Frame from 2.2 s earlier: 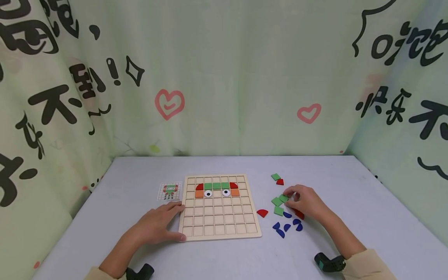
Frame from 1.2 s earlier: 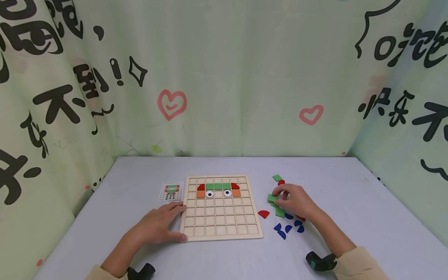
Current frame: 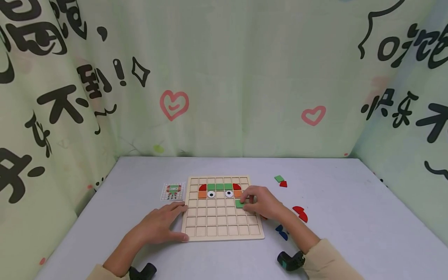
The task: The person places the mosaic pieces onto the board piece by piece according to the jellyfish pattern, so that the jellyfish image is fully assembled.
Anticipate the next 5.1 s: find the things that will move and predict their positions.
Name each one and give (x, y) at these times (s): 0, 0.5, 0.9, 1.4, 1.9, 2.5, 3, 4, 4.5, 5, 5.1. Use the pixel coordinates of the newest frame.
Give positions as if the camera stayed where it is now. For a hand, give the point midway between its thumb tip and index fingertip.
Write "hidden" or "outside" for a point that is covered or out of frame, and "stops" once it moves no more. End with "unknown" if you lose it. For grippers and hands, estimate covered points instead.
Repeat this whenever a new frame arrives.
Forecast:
green square tile: (239, 204) (232, 202) stops
red quarter-circle tile: (265, 215) (265, 215) (265, 215) (265, 215) (265, 215) (265, 213) (263, 208) (254, 207) (254, 207) (247, 204) (246, 203)
right hand: (247, 204) (241, 202) (237, 201) (251, 200) (270, 206) (269, 212) (267, 208) (259, 205) (257, 207) (251, 204) (250, 203)

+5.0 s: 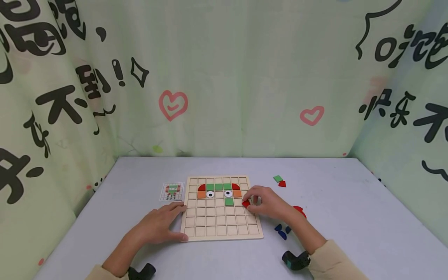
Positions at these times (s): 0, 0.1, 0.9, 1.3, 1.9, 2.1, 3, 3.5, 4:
red quarter-circle tile: (246, 204) (245, 203) (240, 202) stops
green square tile: (278, 179) (278, 179) (278, 179) (278, 179) (278, 179) (278, 179) (276, 178) (275, 179) (265, 188)
right hand: (250, 203) (248, 203) (246, 200) (243, 199) (262, 189) (272, 184) (280, 178) (278, 180) (269, 187)

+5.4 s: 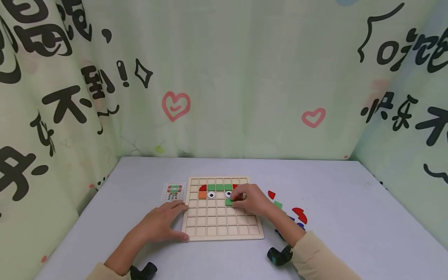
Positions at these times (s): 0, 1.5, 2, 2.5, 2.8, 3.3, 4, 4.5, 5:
green square tile: (278, 205) hidden hidden (277, 205) (276, 205) (267, 204) (249, 201) (238, 201) (235, 201)
right hand: (237, 202) (249, 200) (274, 200) (282, 205) (280, 204) (272, 203) (256, 200) (244, 201) (243, 200)

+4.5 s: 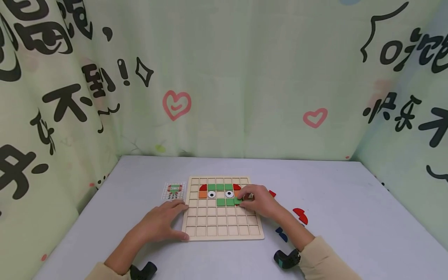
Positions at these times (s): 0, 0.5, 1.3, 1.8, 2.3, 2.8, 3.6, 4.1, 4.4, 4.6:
green square tile: (238, 201) (235, 201) (217, 203) (211, 202) stops
right hand: (245, 201) (243, 200) (225, 201) (220, 202) (227, 201) (250, 200) (279, 196) (277, 195) (275, 195) (271, 196)

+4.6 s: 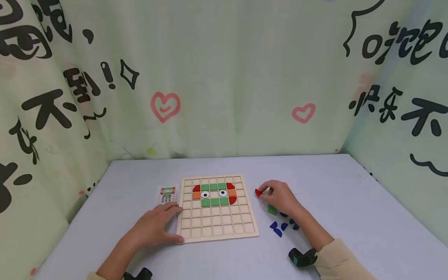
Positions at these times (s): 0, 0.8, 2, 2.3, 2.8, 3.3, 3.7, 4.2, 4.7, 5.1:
red quarter-circle tile: (258, 193) (230, 201) (206, 202) (200, 202) (195, 202) stops
right hand: (264, 193) (238, 200) (213, 202) (208, 202) (204, 202) (203, 203) (208, 201) (226, 200) (253, 199) (270, 203)

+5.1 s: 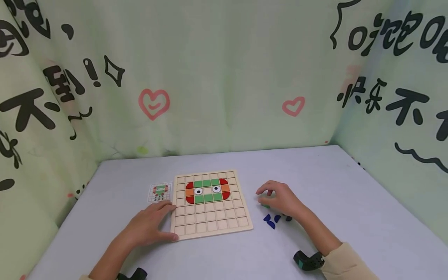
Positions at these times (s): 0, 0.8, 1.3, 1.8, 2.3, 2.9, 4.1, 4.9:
red quarter-circle tile: (284, 198) (285, 198) (283, 198) (280, 200) (267, 195) (246, 203) (222, 207) (205, 209)
right hand: (263, 197) (284, 199) (287, 197) (283, 199) (271, 194) (251, 202) (228, 206) (212, 207)

